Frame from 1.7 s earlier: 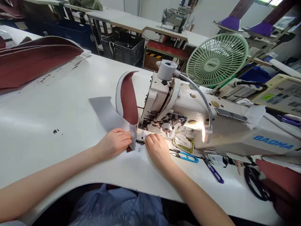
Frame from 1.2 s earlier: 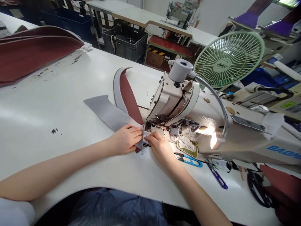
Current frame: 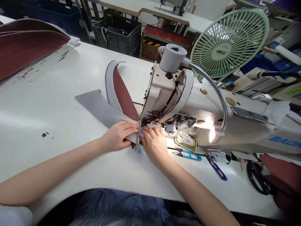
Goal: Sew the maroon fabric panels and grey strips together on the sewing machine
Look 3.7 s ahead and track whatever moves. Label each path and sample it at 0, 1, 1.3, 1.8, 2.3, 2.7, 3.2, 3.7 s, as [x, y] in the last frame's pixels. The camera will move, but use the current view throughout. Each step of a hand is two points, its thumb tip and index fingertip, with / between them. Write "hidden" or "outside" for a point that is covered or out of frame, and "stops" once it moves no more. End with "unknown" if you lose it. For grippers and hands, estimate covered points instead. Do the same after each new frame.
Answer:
V-shaped maroon and grey fabric strip: [117, 116] [116, 115] [116, 116] [121, 112] [121, 112] [122, 113] [122, 114] [126, 103]
small white label: hidden [142, 133] [142, 132] [143, 130] [144, 128] [145, 127] [145, 127] hidden
left hand: [130, 136]/[139, 132] [129, 140]/[138, 138] [130, 139]/[140, 133] [138, 133]/[145, 125] [139, 132]/[145, 126] [138, 138]/[143, 134] [139, 135]/[141, 137] [141, 124]/[143, 126]
right hand: [141, 136]/[141, 131] [148, 139]/[139, 138] [146, 140]/[137, 137] [150, 135]/[143, 130] [152, 134]/[145, 128] [153, 134]/[146, 130] [149, 138]/[144, 133] [148, 136]/[144, 129]

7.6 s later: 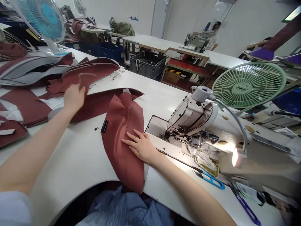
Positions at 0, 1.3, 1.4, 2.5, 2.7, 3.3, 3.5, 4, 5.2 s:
V-shaped maroon and grey fabric strip: [84, 105] [104, 135] [105, 135] [121, 131] [123, 132] [123, 132] [124, 132] [126, 134] [132, 126]
large maroon panel with black tag: [124, 138] [112, 176] [113, 176] [126, 171] [128, 172] [128, 174] [128, 174] [129, 172] [132, 168]
left hand: [89, 89]/[88, 90] [147, 138]/[156, 133] [147, 138]/[156, 134] [156, 144]/[165, 141] [158, 145]/[166, 142] [158, 145]/[166, 142] [158, 144]/[166, 141] [160, 144]/[166, 145] [164, 138]/[161, 141]
right hand: [129, 146]/[122, 140] [145, 160]/[140, 150] [146, 158]/[142, 149] [161, 158]/[156, 148] [162, 159]/[157, 149] [163, 158]/[158, 149] [164, 157]/[158, 148] [164, 161]/[161, 157] [163, 156]/[160, 148]

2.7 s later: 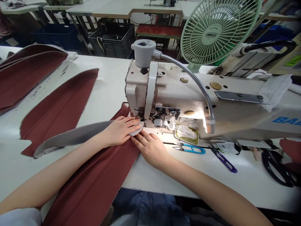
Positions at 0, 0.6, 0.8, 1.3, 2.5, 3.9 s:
V-shaped maroon and grey fabric strip: [78, 135] [78, 136] [79, 135] [80, 136] [89, 124] [92, 115]
large maroon panel with black tag: [96, 176] [97, 178] [98, 177] [97, 177] [102, 169] [102, 161]
left hand: [131, 132]/[141, 127] [132, 132]/[141, 126] [133, 131]/[141, 125] [132, 131]/[141, 130] [137, 123]/[136, 126] [140, 116]/[139, 120]
right hand: [139, 146]/[132, 137] [140, 144]/[133, 136] [141, 143]/[133, 135] [141, 147]/[139, 143] [139, 142]/[136, 135] [131, 138]/[132, 126]

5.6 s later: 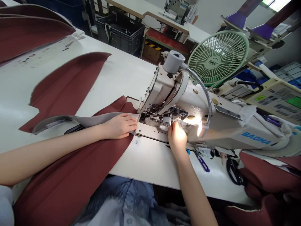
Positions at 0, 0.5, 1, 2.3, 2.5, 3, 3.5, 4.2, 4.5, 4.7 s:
V-shaped maroon and grey fabric strip: [84, 121] [85, 121] [84, 123] [85, 122] [85, 122] [85, 122] [84, 122] [93, 113] [93, 113] [95, 114]
large maroon panel with black tag: [79, 166] [79, 165] [82, 162] [86, 163] [87, 163] [85, 164] [82, 164] [92, 160] [93, 159] [96, 159]
small white label: [172, 125] [158, 134] [140, 126] [139, 127] [139, 127] [139, 127] [138, 125] hidden hidden hidden
left hand: [129, 131]/[136, 129] [129, 131]/[136, 129] [127, 132]/[136, 128] [127, 132]/[134, 127] [127, 132]/[134, 127] [128, 133]/[134, 129] [127, 133]/[134, 129] [135, 127]/[142, 120] stops
right hand: [170, 125]/[170, 127] [163, 133]/[162, 134] [142, 131]/[138, 130] [137, 128]/[138, 123] [137, 128]/[138, 123] [139, 128]/[138, 124] [142, 131]/[135, 128] [146, 128]/[142, 123] stops

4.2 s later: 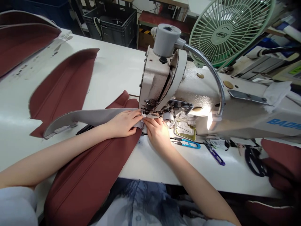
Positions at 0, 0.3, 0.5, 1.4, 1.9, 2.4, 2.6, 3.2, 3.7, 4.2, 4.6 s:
V-shaped maroon and grey fabric strip: [89, 117] [90, 117] [92, 118] [93, 107] [97, 102] [122, 106] [101, 106] [43, 39] [105, 154] [114, 164] [117, 159]
large maroon panel with black tag: [94, 166] [95, 165] [98, 164] [92, 159] [94, 154] [94, 151] [96, 151] [79, 109] [69, 94] [91, 99] [93, 95]
left hand: [136, 126]/[143, 117] [135, 127]/[143, 118] [137, 126]/[143, 118] [132, 126]/[143, 119] [132, 121]/[141, 118] [113, 114]/[121, 101] [51, 98]/[70, 87] outside [42, 205]/[56, 198] [24, 81]/[20, 80] [20, 59]/[21, 61]
right hand: [148, 125]/[143, 120] [147, 125]/[143, 120] [149, 125]/[144, 119] [147, 126]/[143, 120] [146, 125]/[143, 118] [146, 127]/[142, 119] [139, 133]/[132, 126] [106, 119]/[106, 113] [121, 130]/[117, 111] [128, 129]/[113, 126] [129, 129]/[114, 127]

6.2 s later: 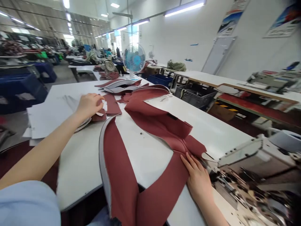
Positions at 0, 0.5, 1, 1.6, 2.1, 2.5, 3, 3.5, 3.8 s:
V-shaped maroon and grey fabric strip: [162, 191] [162, 191] [162, 191] outside [141, 215] [144, 211] [108, 165] [112, 168] [113, 163]
large maroon panel with black tag: [160, 122] [160, 122] [160, 122] [157, 128] [154, 132] [154, 130] [156, 126] stops
wide grey-backed fabric panel: hidden [70, 109] [65, 105] [118, 195] [135, 186] [143, 190] [147, 198] [150, 195] [150, 188]
left hand: [103, 104]/[103, 100] [82, 113]/[70, 115] [77, 85]/[79, 81] [176, 176]/[179, 176] [174, 180]/[176, 170] [185, 169]/[179, 168] [197, 173]/[195, 175] [197, 174]/[197, 178] [198, 165]/[199, 166]
right hand: [193, 170]/[182, 155] [192, 170]/[181, 155] [191, 170]/[181, 155] [187, 183]/[183, 167] [188, 183]/[185, 171] [186, 182]/[184, 170] [186, 186]/[183, 181] [186, 187]/[182, 184] [187, 187]/[184, 181]

